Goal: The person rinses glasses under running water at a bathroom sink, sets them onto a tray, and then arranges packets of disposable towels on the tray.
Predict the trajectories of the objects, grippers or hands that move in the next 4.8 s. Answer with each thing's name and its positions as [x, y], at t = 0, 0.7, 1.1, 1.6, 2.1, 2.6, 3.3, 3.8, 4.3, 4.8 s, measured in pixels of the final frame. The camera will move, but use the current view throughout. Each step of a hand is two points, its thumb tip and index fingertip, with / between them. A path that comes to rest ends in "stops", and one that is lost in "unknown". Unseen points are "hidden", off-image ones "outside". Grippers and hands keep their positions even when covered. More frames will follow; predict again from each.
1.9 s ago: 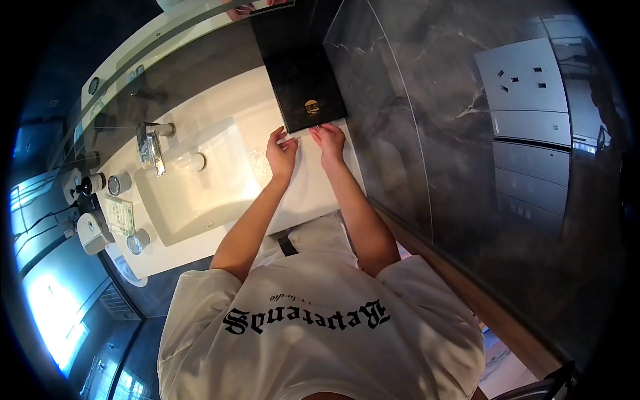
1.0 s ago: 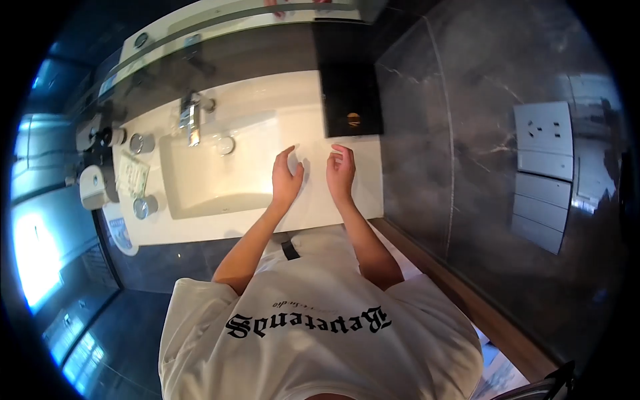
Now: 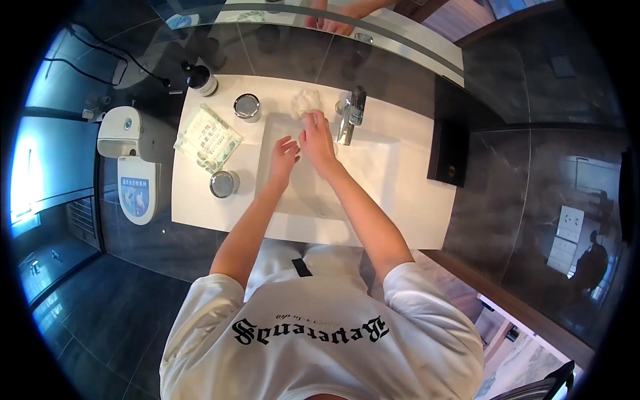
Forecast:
smoky gray drinking glass: [247, 108] [247, 108] [248, 108] [254, 115] [309, 169] [326, 164] [327, 151] [333, 150] stops
left hand: [296, 147]/[290, 138] [282, 141]/[279, 132] [249, 128]/[234, 115] [237, 129]/[237, 125] [299, 151]/[322, 160] [322, 148]/[338, 154] [327, 135]/[342, 140] [331, 132]/[346, 138] stops
right hand: [306, 132]/[304, 116] [298, 112]/[296, 92] [249, 118]/[249, 87] [248, 127]/[248, 95] [306, 179]/[319, 152] [358, 149]/[371, 134] [355, 113]/[354, 101] stops

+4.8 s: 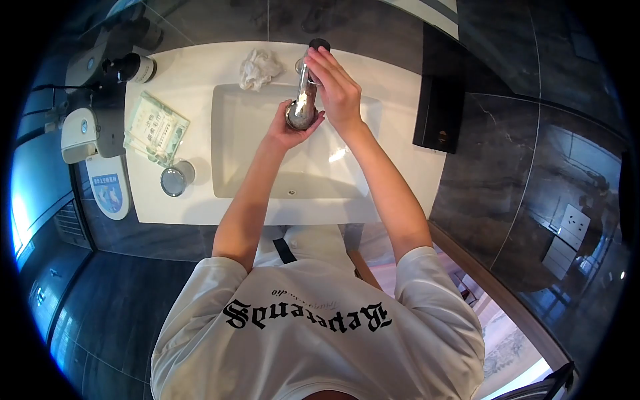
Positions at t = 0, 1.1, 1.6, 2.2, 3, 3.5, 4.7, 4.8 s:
smoky gray drinking glass: [299, 116] [297, 111] [290, 115] [284, 117] [295, 120] [289, 148] [327, 146] [319, 150]
left hand: [291, 99]/[311, 102] [309, 123]/[297, 95] [299, 116]/[293, 109] [272, 102]/[285, 104] [307, 133]/[292, 109] [283, 130]/[298, 137] [292, 153]/[300, 172] [294, 154]/[299, 170]
right hand: [315, 72]/[309, 59] [315, 71]/[309, 58] [314, 71]/[308, 59] [313, 105]/[307, 104] [333, 78]/[318, 93] [312, 86]/[313, 91] [322, 146]/[338, 139] [318, 146]/[330, 143]

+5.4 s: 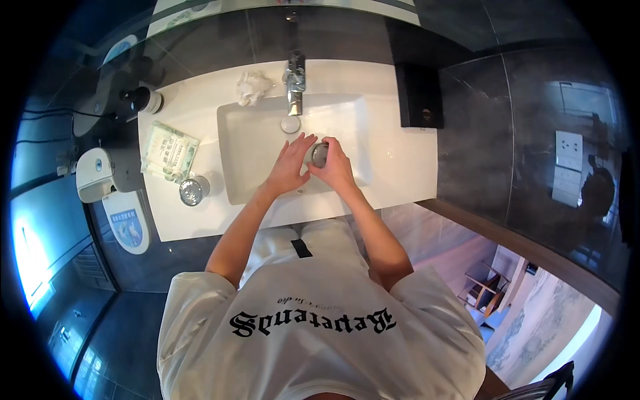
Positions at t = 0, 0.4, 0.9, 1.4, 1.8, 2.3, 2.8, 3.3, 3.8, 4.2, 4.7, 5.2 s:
smoky gray drinking glass: [319, 155] [360, 143] [418, 114] [450, 85] [450, 80] [447, 80] stops
left hand: [311, 173]/[313, 139] [365, 156]/[357, 129] [420, 123]/[418, 100] [453, 94]/[454, 73] [455, 89]/[451, 67] [453, 89]/[449, 67] [450, 89]/[446, 68] [449, 88]/[444, 66] [438, 96]/[435, 74] [387, 139]/[381, 119] [271, 192]/[258, 181] [177, 202]/[178, 196]
right hand: [309, 164]/[326, 141] [356, 163]/[372, 130] [412, 124]/[430, 105] [442, 89]/[460, 83] [443, 82]/[458, 79] [440, 84]/[453, 80] [437, 85]/[447, 82] [438, 84]/[451, 82] [441, 98]/[451, 93] [395, 133]/[402, 120] [299, 164]/[299, 149] [196, 191]/[194, 176]

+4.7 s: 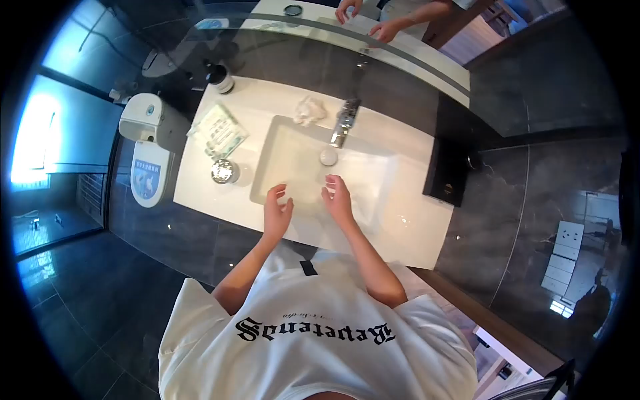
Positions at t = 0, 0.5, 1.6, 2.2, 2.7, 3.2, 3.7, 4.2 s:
smoky gray drinking glass: [225, 172] [226, 172] [323, 173] [326, 155] [329, 153] [329, 150] [331, 152] [332, 156]
left hand: [291, 201]/[284, 187] [208, 172]/[210, 169] [321, 152]/[331, 162] [321, 142]/[339, 148] [323, 138]/[342, 145] [323, 136]/[343, 143] [326, 136]/[343, 143] [342, 157]/[334, 143]
right hand: [323, 189]/[328, 177] [229, 171]/[232, 160] [360, 149]/[368, 141] [350, 121]/[347, 108] [352, 119]/[348, 106] [353, 118]/[350, 105] [355, 119]/[350, 104] [354, 148]/[347, 149]

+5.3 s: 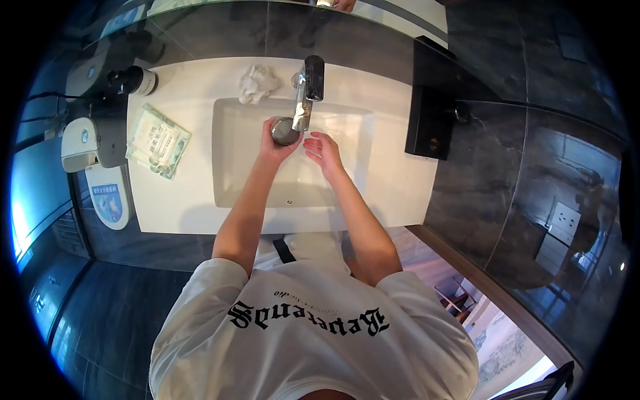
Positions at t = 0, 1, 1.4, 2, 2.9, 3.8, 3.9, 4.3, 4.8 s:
smoky gray drinking glass: [285, 131] [282, 136] [289, 134] [287, 127] [280, 165] [282, 171] [278, 172] [276, 178] [312, 178]
left hand: [270, 115]/[288, 116] [273, 112]/[290, 124] [285, 115]/[300, 119] [288, 116]/[297, 117] [271, 141]/[291, 147] [271, 154]/[291, 156] [271, 156]/[291, 158] [266, 158]/[286, 157] [312, 165]/[315, 165]
right hand: [321, 133]/[311, 134] [284, 131]/[287, 127] [297, 124]/[298, 124] [309, 97]/[307, 102] [285, 175]/[297, 149] [298, 176]/[318, 152] [287, 191]/[294, 162] [284, 196]/[286, 167] [306, 196]/[326, 168]

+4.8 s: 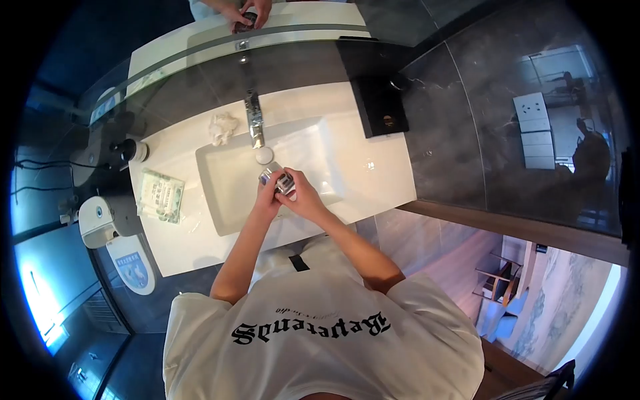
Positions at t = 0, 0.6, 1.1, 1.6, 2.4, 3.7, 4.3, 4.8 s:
smoky gray drinking glass: [278, 180] [364, 133] [384, 101] [378, 82] [373, 84] stops
left hand: [276, 171]/[282, 172] [387, 133]/[365, 123] [378, 98]/[383, 108] [374, 111]/[367, 96] [380, 109]/[368, 96] [330, 168]/[319, 151] [226, 213]/[217, 199] [166, 217]/[158, 213]
right hand: [279, 196]/[287, 168] [367, 150]/[382, 123] [389, 110]/[401, 91] [385, 89]/[383, 68] [381, 91]/[377, 70] [352, 136]/[347, 126] [260, 190]/[253, 182] [181, 192]/[174, 182]

